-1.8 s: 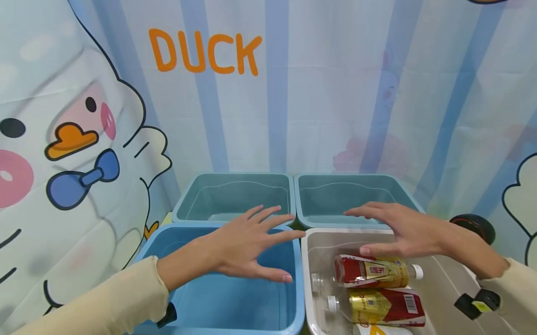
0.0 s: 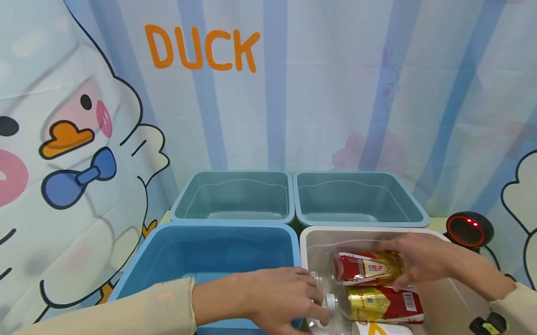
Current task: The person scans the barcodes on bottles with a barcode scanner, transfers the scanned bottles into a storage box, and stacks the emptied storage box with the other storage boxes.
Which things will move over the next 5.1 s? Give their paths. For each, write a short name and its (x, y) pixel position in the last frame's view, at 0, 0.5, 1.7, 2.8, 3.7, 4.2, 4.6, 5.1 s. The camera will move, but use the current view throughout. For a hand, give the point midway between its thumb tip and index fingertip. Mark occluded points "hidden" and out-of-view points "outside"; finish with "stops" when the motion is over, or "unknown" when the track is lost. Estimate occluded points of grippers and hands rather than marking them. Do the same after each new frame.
red and gold labeled bottle: (373, 268) (373, 266) (368, 251) (398, 241) (411, 217) (435, 203) (450, 196) (468, 191)
right hand: (371, 264) (371, 262) (369, 230) (394, 197) (395, 188) (422, 171) (434, 165) (452, 159)

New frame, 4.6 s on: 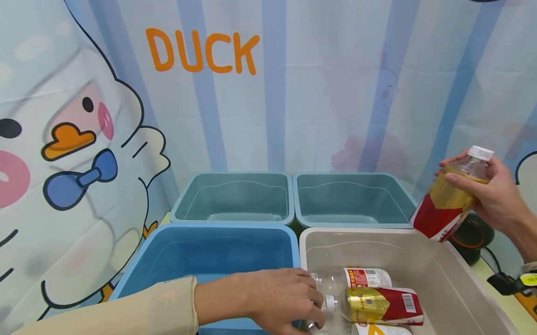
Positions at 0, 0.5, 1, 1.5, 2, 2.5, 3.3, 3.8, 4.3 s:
red and gold labeled bottle: (449, 197) (466, 192) (474, 194) (477, 203) (472, 212) (466, 218) (468, 216) (472, 209) (475, 198)
right hand: (433, 167) (450, 160) (457, 164) (459, 172) (455, 182) (448, 189) (448, 187) (455, 180) (458, 169)

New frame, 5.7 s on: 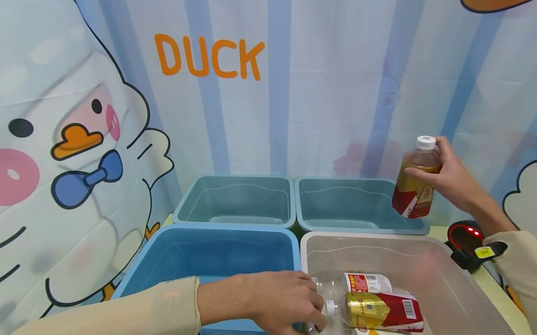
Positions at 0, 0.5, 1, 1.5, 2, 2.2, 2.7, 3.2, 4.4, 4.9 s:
red and gold labeled bottle: (417, 181) (389, 182) (366, 189) (352, 196) (343, 202) (342, 204) (343, 215) (345, 226) hidden hidden
right hand: (402, 156) (363, 163) (331, 180) (318, 192) (310, 200) (309, 202) (311, 201) (317, 199) (324, 245) (325, 274)

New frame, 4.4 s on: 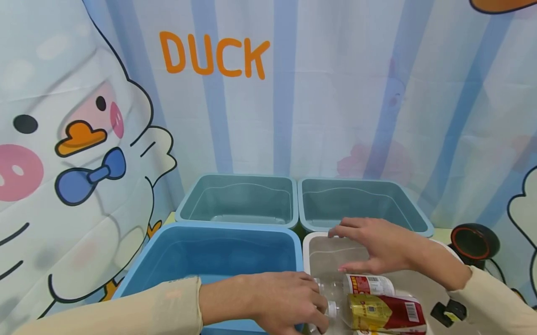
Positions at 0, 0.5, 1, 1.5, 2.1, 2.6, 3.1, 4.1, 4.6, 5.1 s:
red and gold labeled bottle: (380, 313) (380, 313) (380, 313) (380, 313) (382, 313) (383, 307) (389, 293) (404, 276) (410, 263) (418, 251)
right hand: (327, 247) (328, 276) (332, 291) (337, 300) (342, 305) (344, 292) (347, 277) (367, 244) (372, 226) (381, 221)

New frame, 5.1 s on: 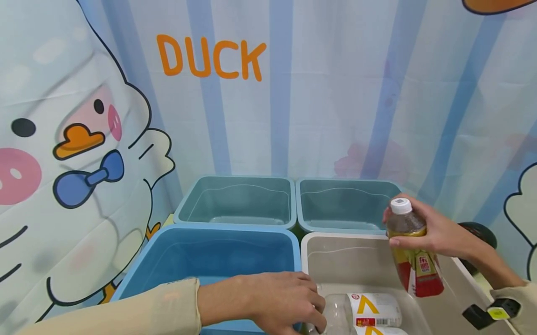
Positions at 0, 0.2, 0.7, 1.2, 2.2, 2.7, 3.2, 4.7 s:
red and gold labeled bottle: (415, 250) (418, 243) (424, 234) (442, 218) (471, 204) (481, 204) (479, 211) (471, 228)
right hand: (379, 220) (386, 215) (399, 204) (421, 184) (448, 174) (460, 177) (460, 185) (453, 199)

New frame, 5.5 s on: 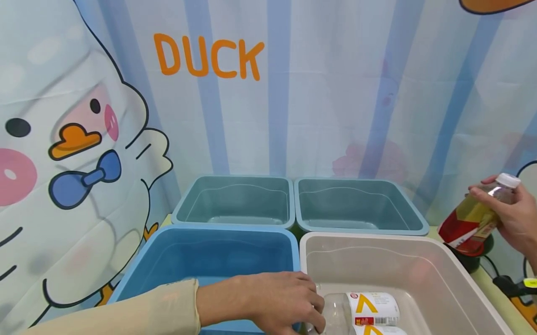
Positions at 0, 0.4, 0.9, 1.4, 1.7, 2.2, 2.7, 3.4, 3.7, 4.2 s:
red and gold labeled bottle: (475, 218) (470, 205) (449, 194) (422, 184) (404, 186) (370, 196) (351, 203) (339, 213) (331, 220) (331, 220)
right hand: (457, 186) (456, 177) (435, 166) (404, 158) (376, 165) (335, 185) (317, 199) (314, 205) stops

